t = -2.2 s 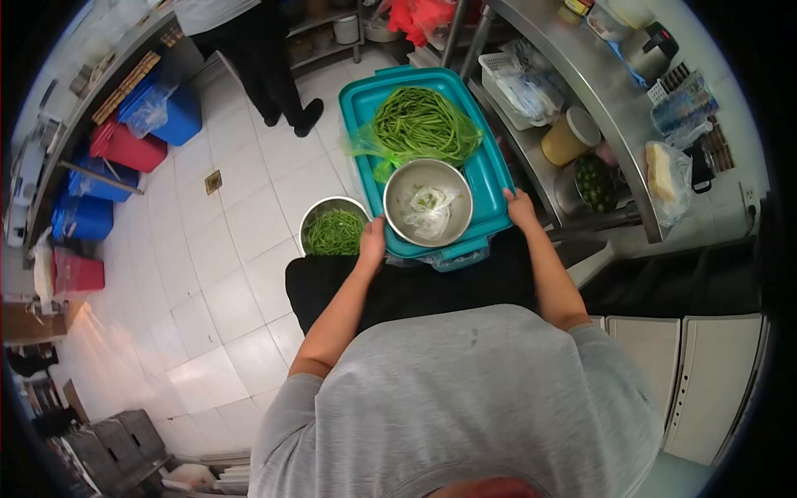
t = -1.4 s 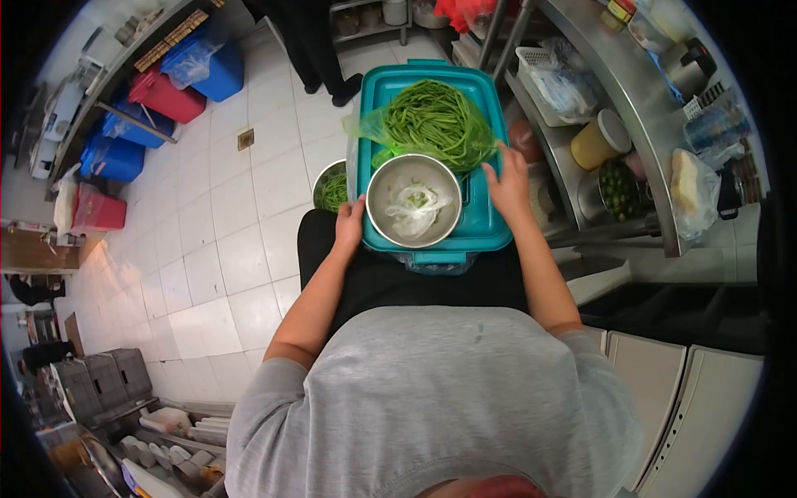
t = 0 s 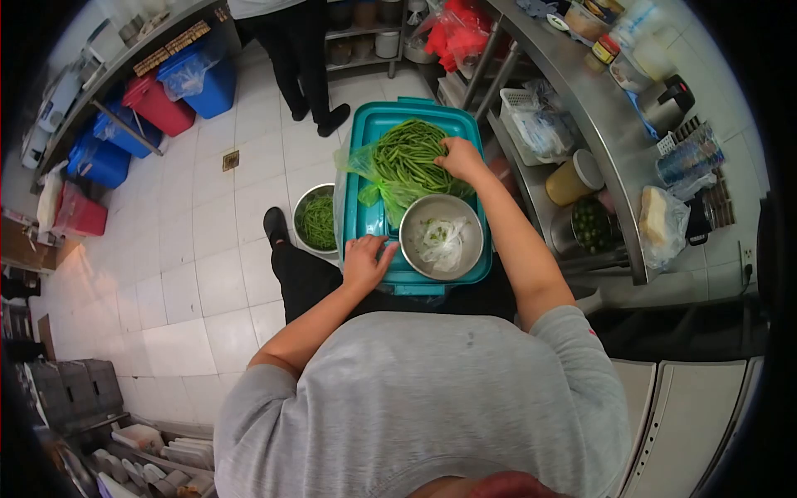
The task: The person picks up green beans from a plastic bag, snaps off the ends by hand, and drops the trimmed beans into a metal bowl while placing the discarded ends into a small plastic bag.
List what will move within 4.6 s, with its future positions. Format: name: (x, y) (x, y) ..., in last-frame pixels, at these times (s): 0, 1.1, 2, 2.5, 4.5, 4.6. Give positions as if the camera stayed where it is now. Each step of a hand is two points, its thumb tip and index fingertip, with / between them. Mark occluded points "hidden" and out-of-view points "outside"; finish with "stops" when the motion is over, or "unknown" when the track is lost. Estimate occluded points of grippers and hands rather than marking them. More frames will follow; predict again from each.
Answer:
bunch of green beans: (436, 157) (434, 200) (395, 191) (417, 201) hidden hidden
left hand: (395, 248)/(387, 243) (447, 181)/(447, 173) (399, 170)/(393, 164) (425, 171)/(423, 177) unknown
right hand: (436, 163)/(440, 148) (427, 205)/(423, 192) (443, 186)/(439, 179) (447, 176)/(445, 169) unknown

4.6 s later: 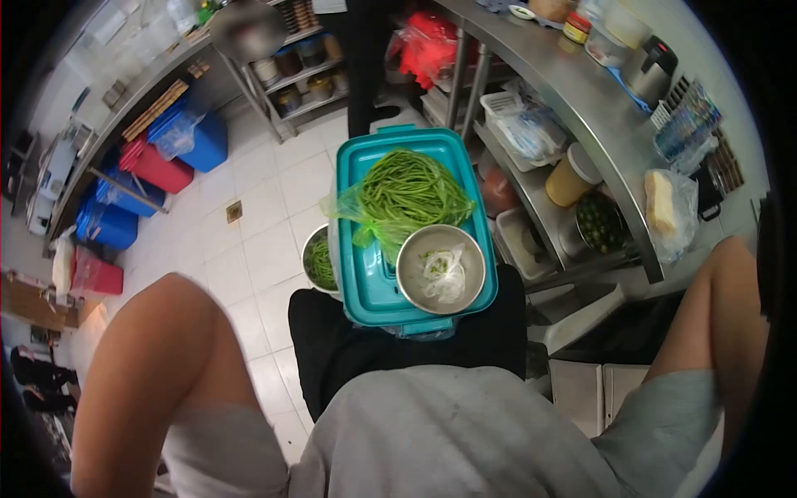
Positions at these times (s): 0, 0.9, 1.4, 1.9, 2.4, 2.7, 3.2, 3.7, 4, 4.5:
bunch of green beans: hidden (411, 232) (384, 226) (398, 237) (396, 233) (396, 236) (406, 242) stops

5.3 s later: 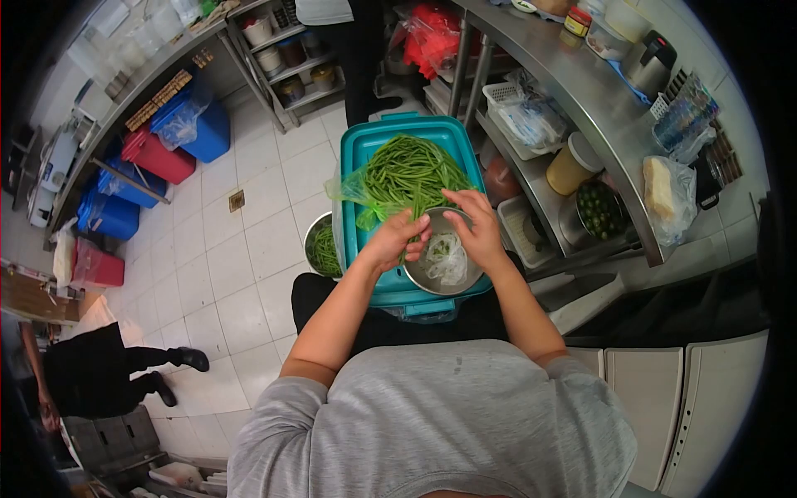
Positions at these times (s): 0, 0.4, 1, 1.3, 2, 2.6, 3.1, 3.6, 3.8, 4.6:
bunch of green beans: (412, 233) (416, 228) (418, 221) (419, 210) (408, 210) (438, 227) (423, 222) (416, 227) (420, 227) (426, 226)
left hand: (427, 218)/(426, 222) (428, 228)/(428, 233) (420, 219)/(421, 237) (424, 209)/(420, 225) (413, 190)/(414, 204) (447, 219)/(441, 223) (431, 223)/(431, 232) (415, 223)/(421, 237) (418, 223)/(424, 238) (439, 228)/(437, 230)
right hand: (448, 215)/(447, 199) (443, 224)/(443, 223) (445, 216)/(443, 210) (443, 212)/(442, 204) (445, 200)/(443, 197) (461, 218)/(459, 216) (446, 214)/(445, 213) (440, 214)/(439, 210) (441, 220)/(438, 218) (450, 201)/(449, 204)

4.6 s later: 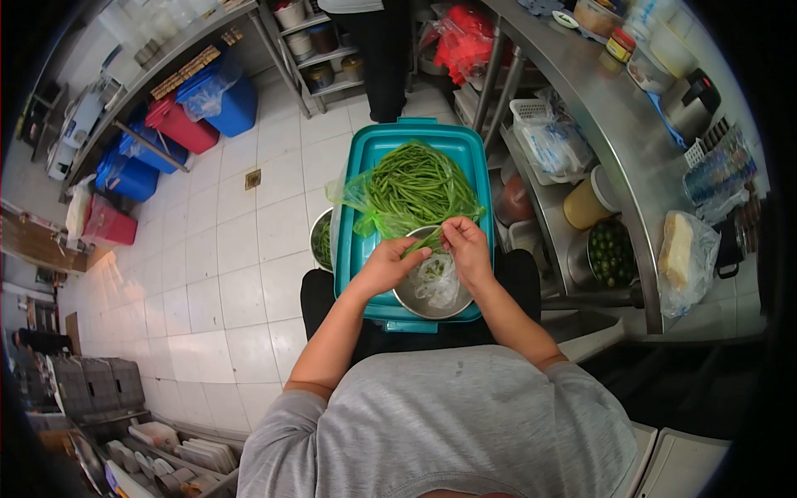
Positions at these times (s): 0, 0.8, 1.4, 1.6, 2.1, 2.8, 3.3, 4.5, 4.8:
bunch of green beans: hidden hidden hidden (406, 184) (399, 192) (412, 224) (431, 251) (406, 238) (403, 242)
left hand: (428, 252)/(428, 252) (303, 197)/(286, 196) (422, 209)/(423, 181) (416, 212)/(418, 188) (394, 199)/(399, 181) (426, 225)/(425, 226) (448, 262)/(449, 246) (429, 242)/(423, 209) (426, 242)/(422, 211)
right hand: (447, 223)/(446, 227) (453, 239)/(453, 239) (447, 257)/(440, 250) (450, 258)/(445, 251) (452, 245)/(450, 231) (431, 221)/(428, 212) (436, 205)/(420, 206) (441, 238)/(442, 239) (449, 224)/(447, 222)

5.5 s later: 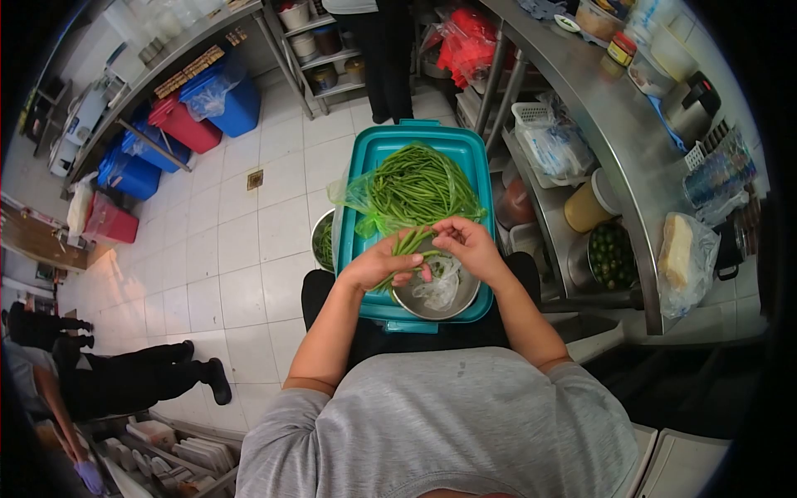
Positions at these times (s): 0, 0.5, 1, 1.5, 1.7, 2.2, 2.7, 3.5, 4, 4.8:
left hand: (422, 258)/(431, 229) (420, 271)/(432, 238) (432, 253)/(424, 250) (424, 249)/(428, 253) (427, 254)/(429, 255) (430, 252)/(433, 255) (411, 245)/(425, 265) (423, 271)/(415, 253) (430, 274)/(424, 251) (424, 258)/(418, 255)
right hand: (435, 240)/(434, 235) (433, 260)/(435, 258) (443, 235)/(441, 242) (436, 246)/(433, 242) (435, 254)/(436, 250) (445, 231)/(443, 231) (433, 245)/(433, 239) (439, 252)/(436, 246) (426, 262)/(424, 260) (440, 245)/(439, 240)

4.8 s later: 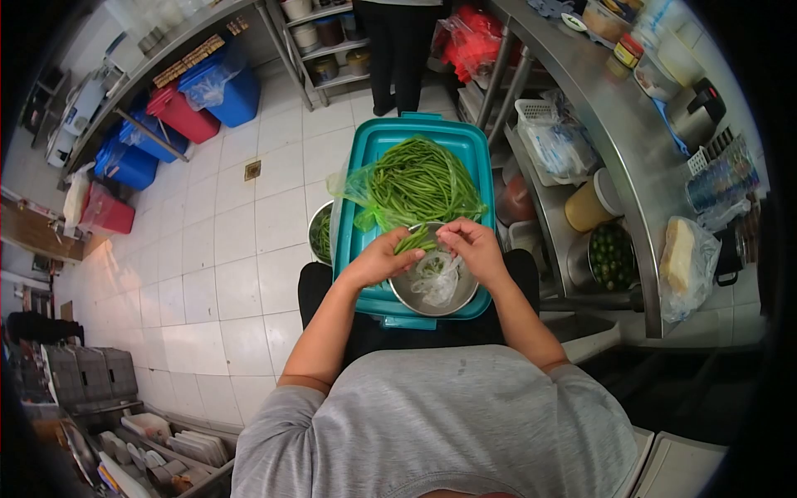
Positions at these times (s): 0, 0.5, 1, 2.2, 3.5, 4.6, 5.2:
bunch of green beans: (412, 244) (417, 256) (422, 258) hidden hidden hidden hidden
left hand: (425, 253)/(418, 250) (429, 270)/(418, 266) (424, 266)/(410, 252) (398, 214)/(399, 208) (404, 215)/(414, 212) (405, 216)/(409, 215) (417, 224)/(425, 222)
right hand: (441, 240)/(440, 235) (437, 264)/(436, 258) (434, 259)/(435, 253) (429, 254)/(433, 246) (429, 250)/(429, 246) (426, 253)/(427, 246) (434, 246)/(436, 242)

